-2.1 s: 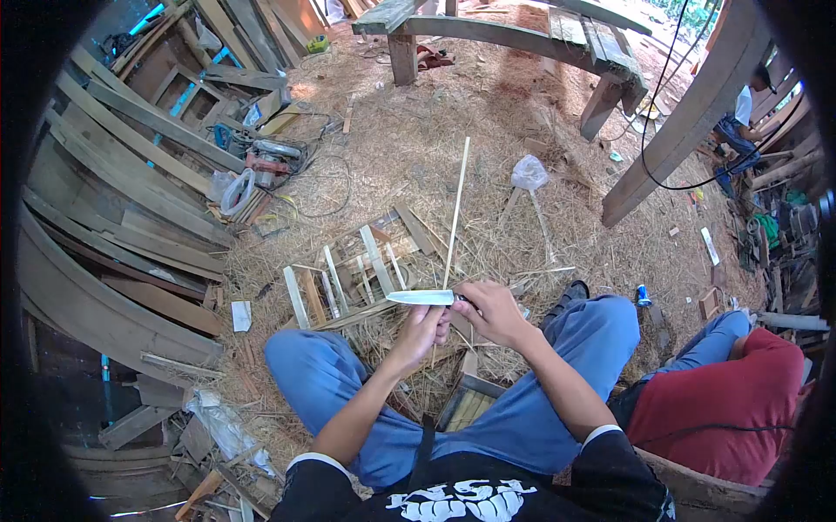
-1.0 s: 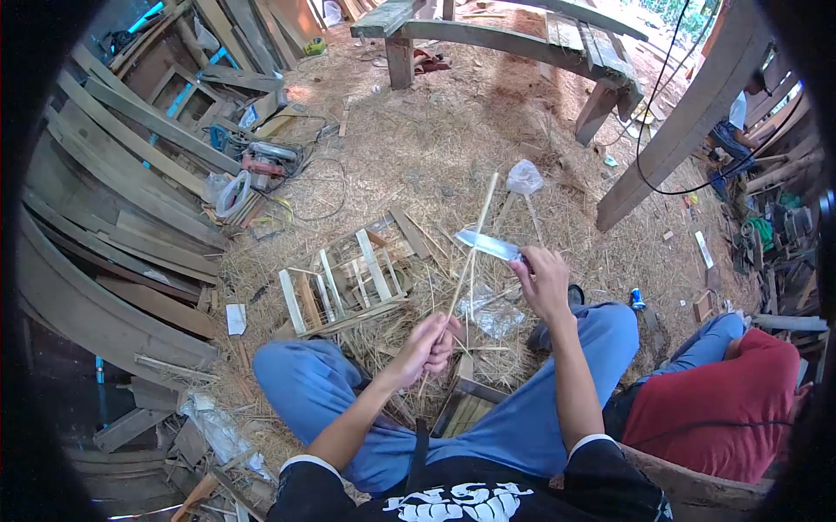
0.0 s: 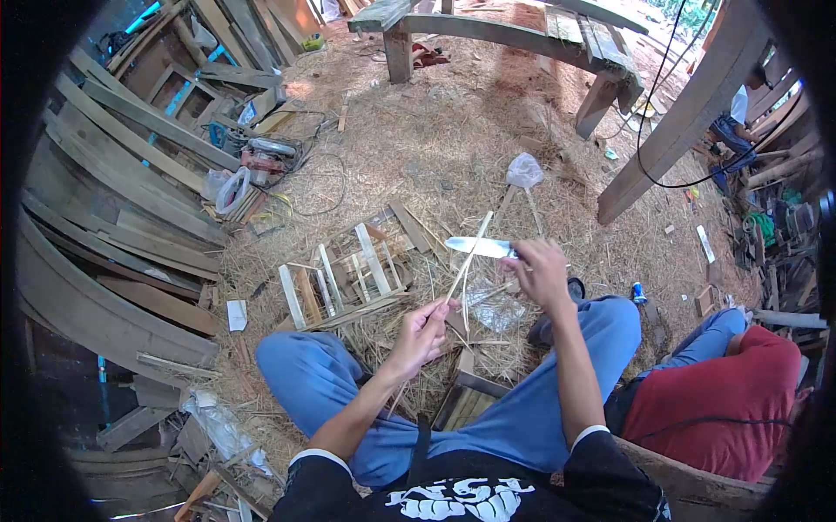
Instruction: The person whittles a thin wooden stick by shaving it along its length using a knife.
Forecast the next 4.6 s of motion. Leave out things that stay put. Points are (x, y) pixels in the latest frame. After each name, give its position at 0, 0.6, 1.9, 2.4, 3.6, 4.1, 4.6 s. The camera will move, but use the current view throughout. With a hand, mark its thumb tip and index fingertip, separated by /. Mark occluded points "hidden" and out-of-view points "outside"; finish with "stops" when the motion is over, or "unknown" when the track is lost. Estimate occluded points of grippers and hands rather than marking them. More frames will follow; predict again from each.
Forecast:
steel knife with dark handle: (494, 248) (497, 245) (502, 260) (492, 256) (531, 240) (508, 254) (453, 284)
thin pale wooden stick: (445, 303) (436, 308) (445, 322) (439, 309) (472, 292) (474, 265) (454, 242)
left hand: (444, 307)/(458, 306) (438, 310)/(451, 308) (447, 317)/(448, 329) (442, 305)/(444, 318) (456, 317)/(466, 316) (445, 307)/(453, 302) (432, 294)/(440, 292)
right hand: (504, 261)/(515, 250) (509, 261)/(516, 258) (498, 271)/(510, 277) (498, 262)/(497, 250) (501, 252)/(500, 262) (483, 271)/(490, 282) (458, 300)/(471, 298)

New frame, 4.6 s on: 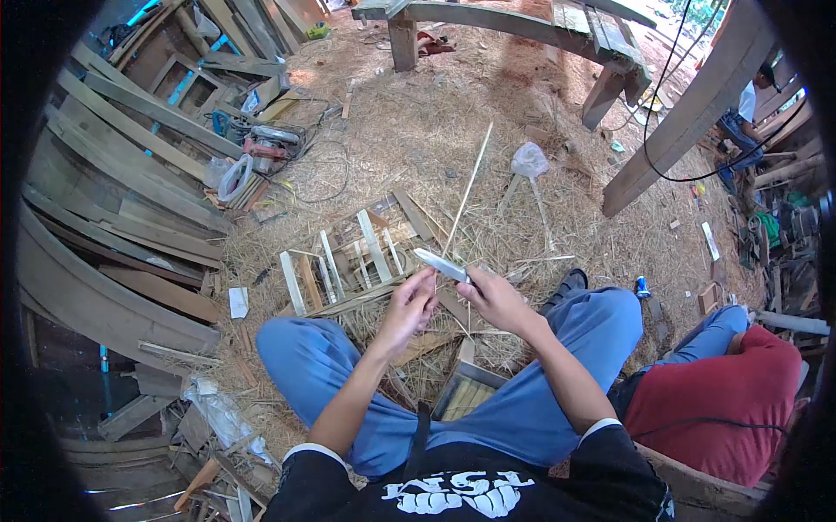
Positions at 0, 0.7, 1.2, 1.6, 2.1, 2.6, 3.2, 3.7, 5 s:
steel knife with dark handle: (453, 271) (436, 287) (459, 274) (512, 234) (470, 260) (476, 260) (493, 236) (466, 253) (496, 259)
thin pale wooden stick: (455, 228) (469, 222) (463, 222) (465, 243) (434, 261) (461, 267) (435, 284) (422, 294) (426, 313)
left hand: (432, 281)/(440, 279) (435, 292)/(438, 284) (437, 296)/(442, 283) (434, 304)/(441, 295) (433, 280)/(439, 267) (449, 294)/(458, 280) (433, 295)/(445, 284) (424, 290)/(435, 276) (433, 305)/(449, 293)
right hand: (458, 288)/(471, 286) (445, 298)/(460, 288) (466, 284)/(482, 275) (519, 247)/(531, 246) (480, 273)/(495, 271) (485, 274)/(501, 261) (497, 246)/(513, 242) (474, 268)/(489, 270) (503, 268)/(515, 267)

